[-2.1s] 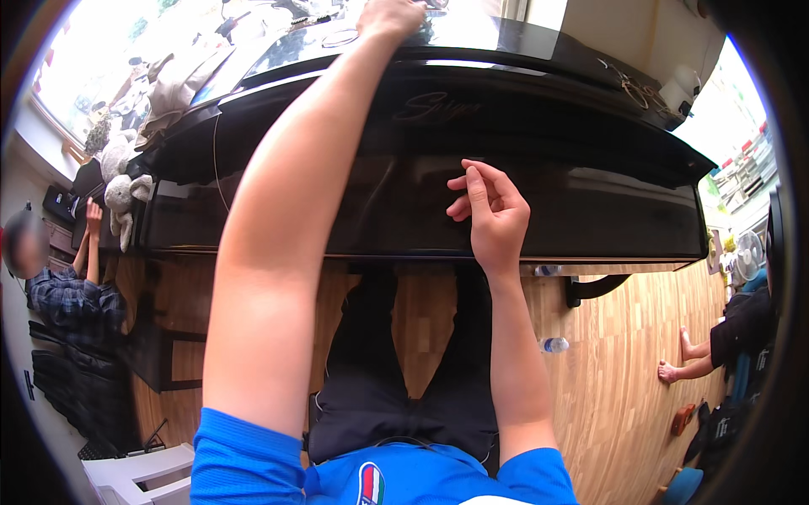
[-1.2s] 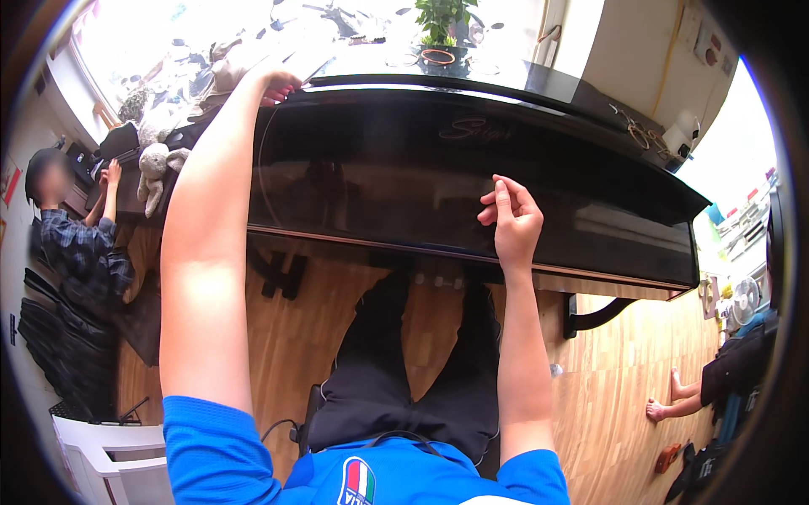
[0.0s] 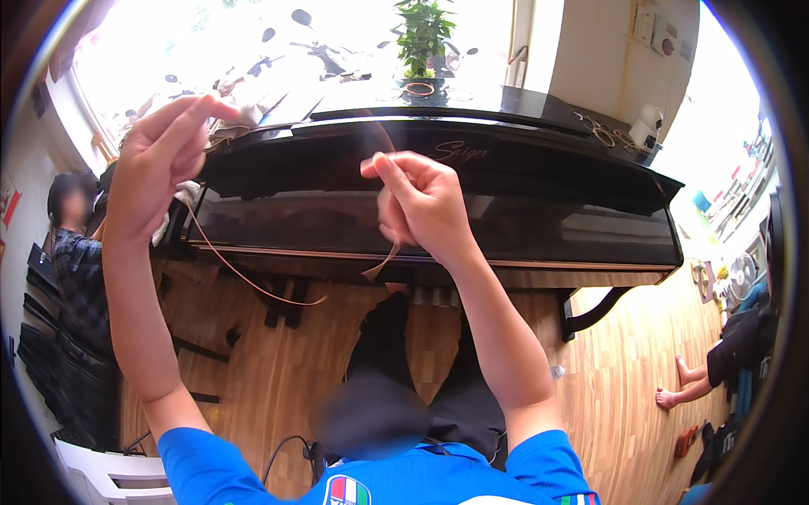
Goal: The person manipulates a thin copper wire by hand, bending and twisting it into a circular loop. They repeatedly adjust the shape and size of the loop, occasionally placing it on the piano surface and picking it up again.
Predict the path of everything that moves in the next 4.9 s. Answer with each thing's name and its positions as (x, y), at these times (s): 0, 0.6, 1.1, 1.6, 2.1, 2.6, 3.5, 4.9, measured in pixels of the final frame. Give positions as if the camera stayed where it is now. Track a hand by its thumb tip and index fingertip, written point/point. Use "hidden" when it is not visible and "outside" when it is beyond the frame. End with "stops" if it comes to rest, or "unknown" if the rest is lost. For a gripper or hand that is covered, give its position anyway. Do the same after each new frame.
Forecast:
thin copper wire: (209, 145) (382, 188) (459, 225) (474, 239) (448, 253) (478, 234) (472, 231) (453, 211)
left hand: (202, 102)/(230, 111) (250, 259)/(257, 253) (441, 233)/(448, 227) (460, 258)/(464, 258) (434, 244)/(436, 252) (468, 263)/(470, 271) (466, 261)/(465, 268) (446, 195)/(453, 206)
right hand: (381, 167)/(369, 184) (483, 203)/(466, 209) (475, 228)/(466, 242) (487, 194)/(472, 194) (462, 266)/(454, 285) (479, 210)/(468, 208) (472, 213)/(462, 215) (476, 198)/(451, 221)

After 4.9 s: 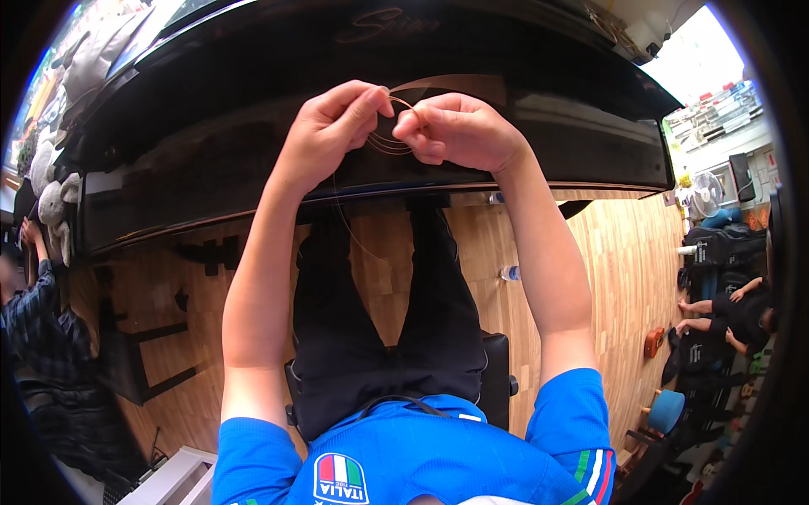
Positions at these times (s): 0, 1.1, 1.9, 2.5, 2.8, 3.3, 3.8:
thin copper wire: (393, 126) (396, 123) (402, 114) (387, 111) (388, 113) (392, 122) (393, 119)
left hand: (377, 94)/(390, 109) (373, 89)/(390, 111) (374, 87)/(392, 104) (355, 79)/(377, 95) (360, 78)/(380, 97) (370, 84)/(387, 106) (377, 81)/(391, 107)
right hand: (430, 95)/(389, 134) (450, 71)/(430, 54) (424, 107)/(408, 98) (431, 86)/(403, 82) (430, 114)/(403, 109) (422, 138)/(399, 122) (419, 137)/(404, 124)

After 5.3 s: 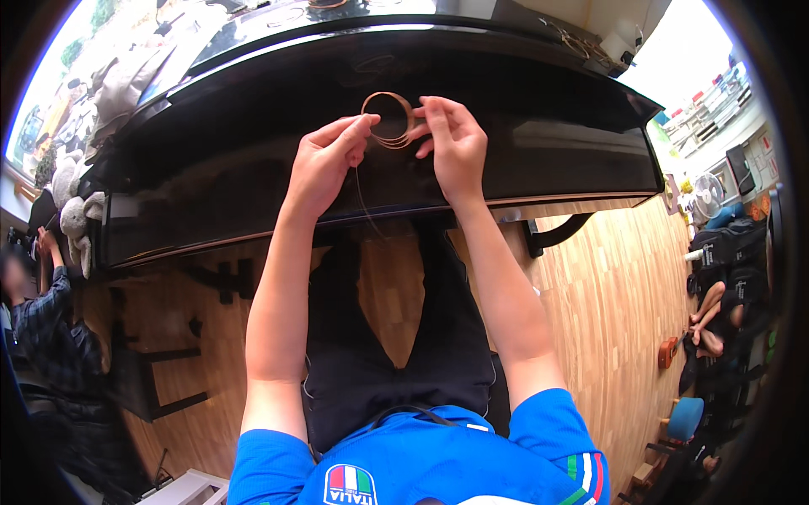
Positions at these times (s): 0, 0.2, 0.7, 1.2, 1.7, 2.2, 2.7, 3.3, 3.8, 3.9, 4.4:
thin copper wire: (388, 120) (369, 104) (367, 107) (380, 126) (392, 134) (378, 127) (367, 133) (382, 151) (377, 143) (377, 141) (373, 146)
left hand: (363, 123)/(376, 118) (341, 111)/(359, 107) (340, 111)/(353, 120) (359, 121)/(370, 133) (371, 123)/(378, 135) (355, 115)/(371, 125) (342, 108)/(364, 122) (374, 124)/(382, 140) (369, 117)/(381, 135) (366, 115)/(382, 130) (369, 117)/(380, 126)
right hand: (430, 104)/(421, 115) (384, 202)/(365, 227) (375, 222)/(348, 250) (485, 204)/(477, 188) (416, 117)/(395, 114) (478, 96)/(452, 88) (418, 119)/(408, 113) (393, 138)/(389, 121) (451, 103)/(437, 93) (462, 100)/(448, 89) (473, 99)/(450, 90)

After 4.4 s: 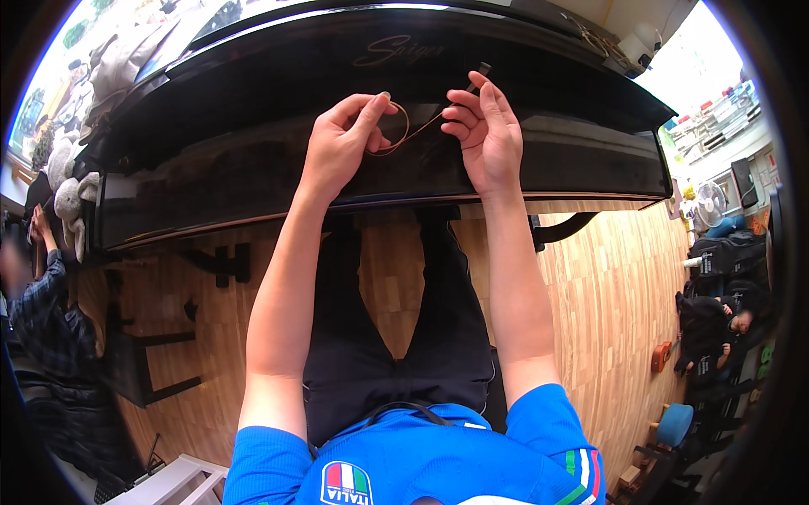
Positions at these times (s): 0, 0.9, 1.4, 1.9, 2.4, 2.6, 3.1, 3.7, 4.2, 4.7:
thin copper wire: (386, 129) (390, 131) (391, 136) (393, 139) (388, 129) (384, 135) (391, 137) (397, 137) (406, 136) (391, 125)
left hand: (384, 98)/(394, 109) (386, 102)/(392, 107) (389, 106)/(391, 105) (395, 109)/(393, 115) (386, 105)/(395, 102) (388, 110)/(395, 103) (390, 108)/(394, 109) (387, 106)/(392, 114) (399, 115)/(404, 111) (386, 104)/(392, 95)
right hand: (494, 88)/(470, 76) (408, 132)/(395, 116) (399, 134)/(396, 124) (408, 118)/(404, 106) (441, 103)/(430, 93) (404, 130)/(394, 124) (400, 127)/(401, 116) (406, 122)/(409, 116) (443, 98)/(438, 99) (419, 115)/(438, 86)

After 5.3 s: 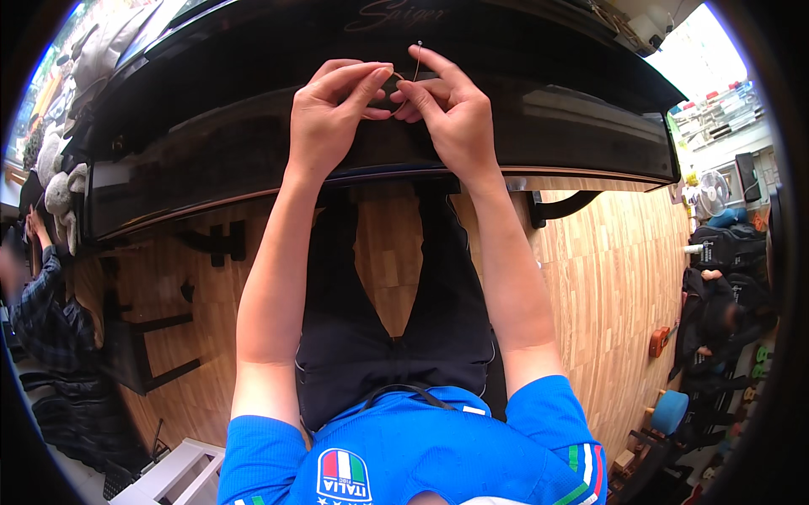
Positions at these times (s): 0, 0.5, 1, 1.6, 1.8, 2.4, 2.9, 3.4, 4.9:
thin copper wire: (386, 95) (376, 100) (382, 101) (283, 1) outside hidden hidden hidden outside
left hand: (383, 75)/(387, 65) (386, 79)/(387, 71) (369, 73)/(375, 58) outside outside (462, 491)/(492, 445) (416, 457)/(443, 433) (425, 289)/(409, 290) (371, 334)/(371, 347)
right hand: (406, 86)/(409, 58) (400, 96)/(394, 77) (403, 93)/(398, 83) (426, 74)/(420, 68) stops

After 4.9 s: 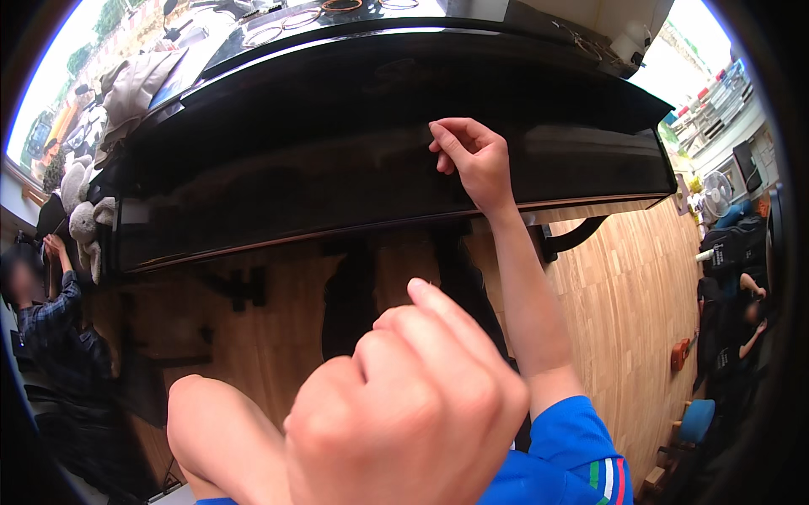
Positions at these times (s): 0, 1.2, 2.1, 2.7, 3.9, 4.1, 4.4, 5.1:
left hand: (417, 333)/(417, 342) (470, 319)/(469, 340) (425, 236)/(381, 233) outside/(481, 484) (437, 501)/(474, 495) (419, 385)/(442, 405) (447, 492)/(493, 483) (448, 496)/(491, 497)

